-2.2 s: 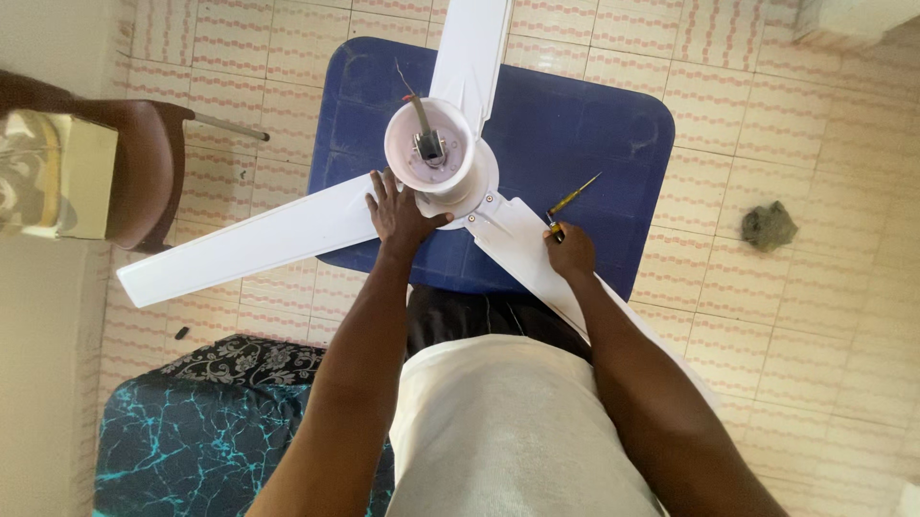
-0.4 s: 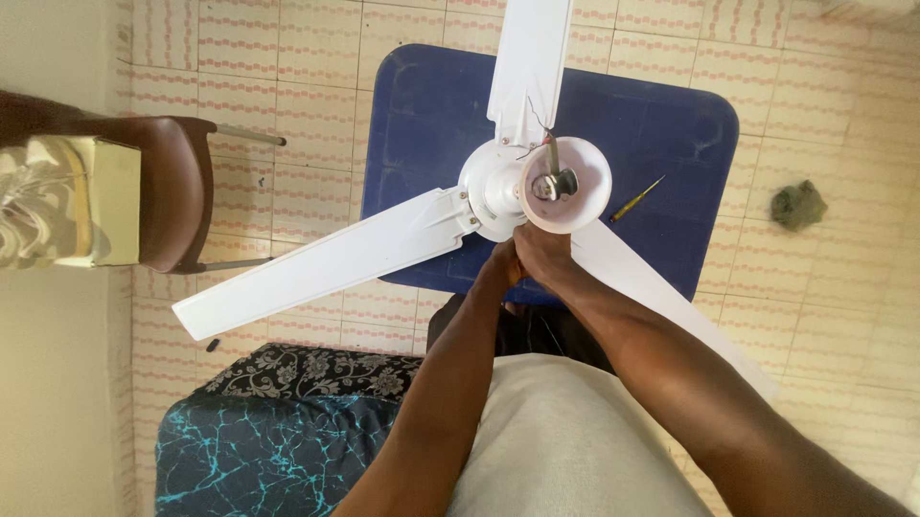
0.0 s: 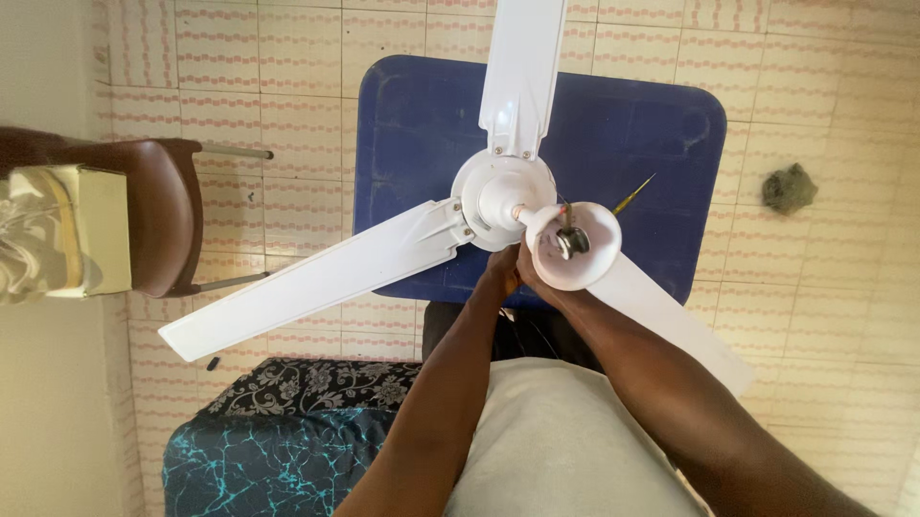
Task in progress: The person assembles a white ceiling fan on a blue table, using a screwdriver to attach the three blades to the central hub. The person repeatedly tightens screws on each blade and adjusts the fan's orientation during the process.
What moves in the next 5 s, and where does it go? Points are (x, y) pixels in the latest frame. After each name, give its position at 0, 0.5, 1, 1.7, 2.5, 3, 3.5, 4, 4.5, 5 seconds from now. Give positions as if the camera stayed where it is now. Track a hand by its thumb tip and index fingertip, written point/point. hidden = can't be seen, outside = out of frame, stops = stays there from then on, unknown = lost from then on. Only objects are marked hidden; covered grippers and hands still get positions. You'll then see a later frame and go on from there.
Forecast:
right hand: (531, 248)/(532, 249) (526, 245)/(527, 246) (515, 249)/(517, 247) (520, 246)/(523, 241) (521, 262)/(522, 256) (529, 254)/(528, 251) (511, 240)/(525, 225) (523, 259)/(523, 256) (516, 247)/(519, 244) (519, 240)/(522, 228)

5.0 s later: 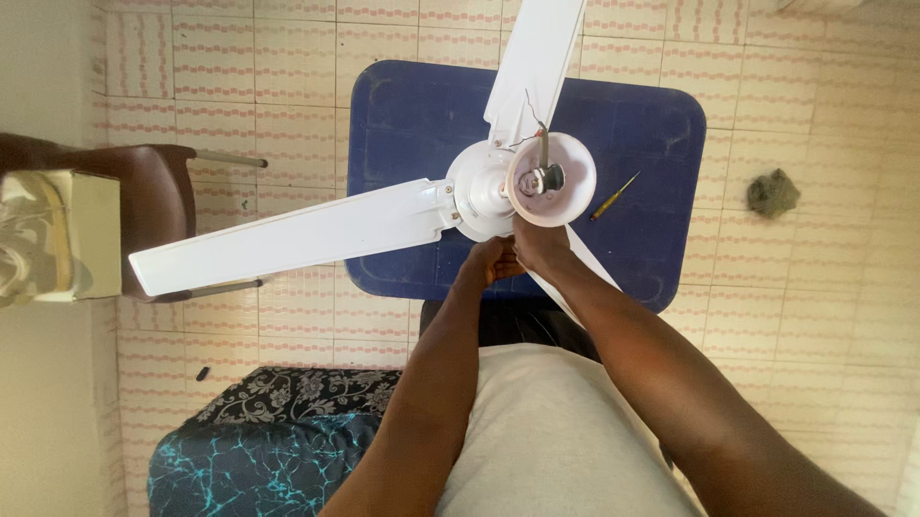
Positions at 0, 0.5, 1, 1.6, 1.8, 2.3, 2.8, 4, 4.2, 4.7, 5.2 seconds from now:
left hand: (513, 235)/(518, 247) (514, 231)/(517, 240) (515, 230)/(519, 244) (517, 233)/(516, 246) (516, 234)/(517, 244) (515, 234)/(516, 240) (522, 234)/(522, 247) (530, 221)/(507, 242) stops
right hand: (516, 227)/(518, 216) (523, 253)/(523, 248) (518, 233)/(527, 210) (522, 243)/(528, 224) (525, 245)/(524, 241) (516, 243)/(520, 242) (517, 230)/(519, 233) (542, 216)/(539, 213) (526, 199)/(523, 195) (526, 197)/(524, 192) (523, 189)/(521, 184)

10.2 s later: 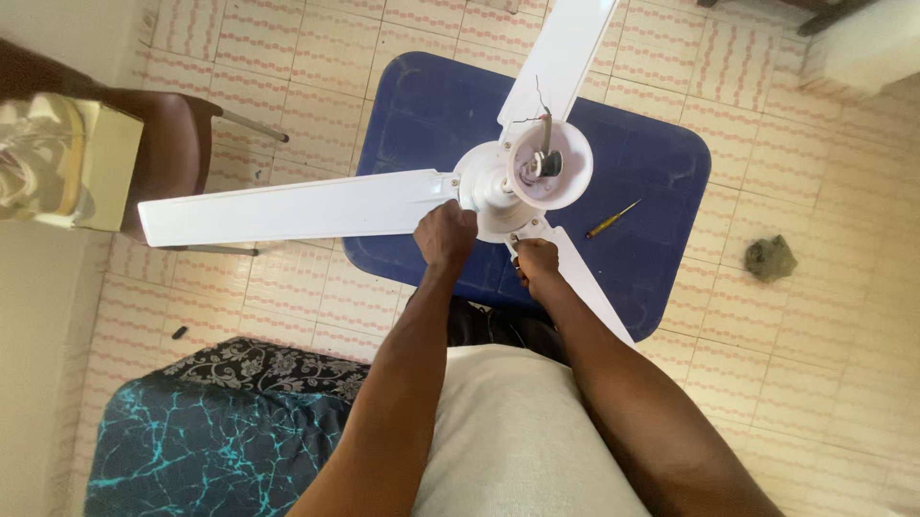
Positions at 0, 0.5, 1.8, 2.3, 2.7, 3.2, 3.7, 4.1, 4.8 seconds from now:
screwdriver with black and yellow handle: (515, 258) (486, 229) hidden hidden hidden hidden hidden hidden hidden
left hand: (467, 208)/(458, 219) (462, 194)/(437, 180) (462, 218)/(449, 225) (456, 218)/(454, 207) stops
right hand: (517, 244)/(515, 245) (482, 233)/(484, 225) (468, 224)/(464, 218) (462, 222)/(465, 225) (460, 229)/(464, 226) (465, 225)/(471, 227) (472, 239)/(473, 238) (461, 231)/(463, 231) (466, 222)/(471, 226)

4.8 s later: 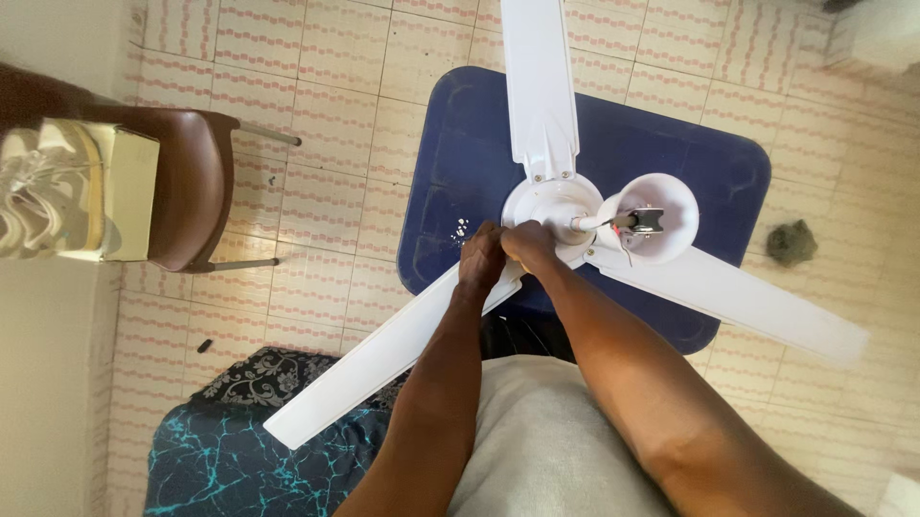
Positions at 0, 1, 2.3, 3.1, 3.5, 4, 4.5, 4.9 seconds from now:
left hand: (503, 243)/(509, 235) (501, 237)/(500, 234) (528, 271)/(526, 261) (519, 262)/(523, 257) (520, 258)/(522, 250) (523, 255)/(523, 245) (527, 260)/(525, 242) (521, 255)/(524, 247)
right hand: (510, 243)/(514, 244) (506, 241)/(506, 245) (533, 276)/(532, 262) (529, 265)/(529, 262) (528, 272)/(529, 264) (521, 267)/(523, 264) (518, 259)/(521, 263) (518, 254)/(524, 253)

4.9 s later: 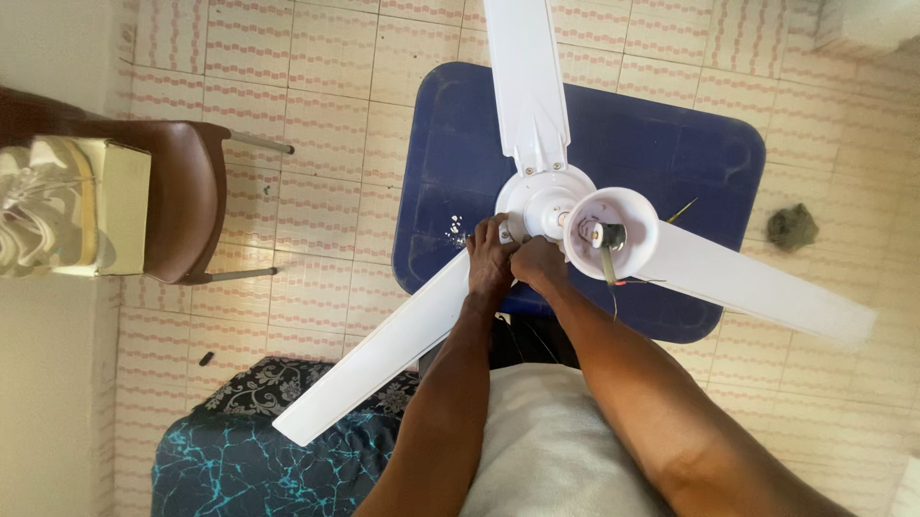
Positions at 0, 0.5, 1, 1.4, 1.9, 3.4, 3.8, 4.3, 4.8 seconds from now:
screwdriver with black and yellow handle: hidden hidden hidden hidden hidden hidden (521, 266) (510, 277) (534, 297)
left hand: (523, 256)/(526, 248) (521, 263)/(524, 254) (524, 261)/(520, 242) (530, 265)/(522, 243) (519, 257)/(526, 245) (513, 252)/(521, 249) (519, 262)/(518, 251) (461, 265)/(449, 258) (448, 298)/(426, 287)
right hand: (521, 255)/(526, 253) (521, 258)/(531, 252) (520, 267)/(520, 263) (517, 264)/(522, 263) (524, 261)/(525, 258) (521, 251)/(525, 252) (517, 241)/(519, 257) (509, 284)/(511, 278) (537, 308)/(535, 300)

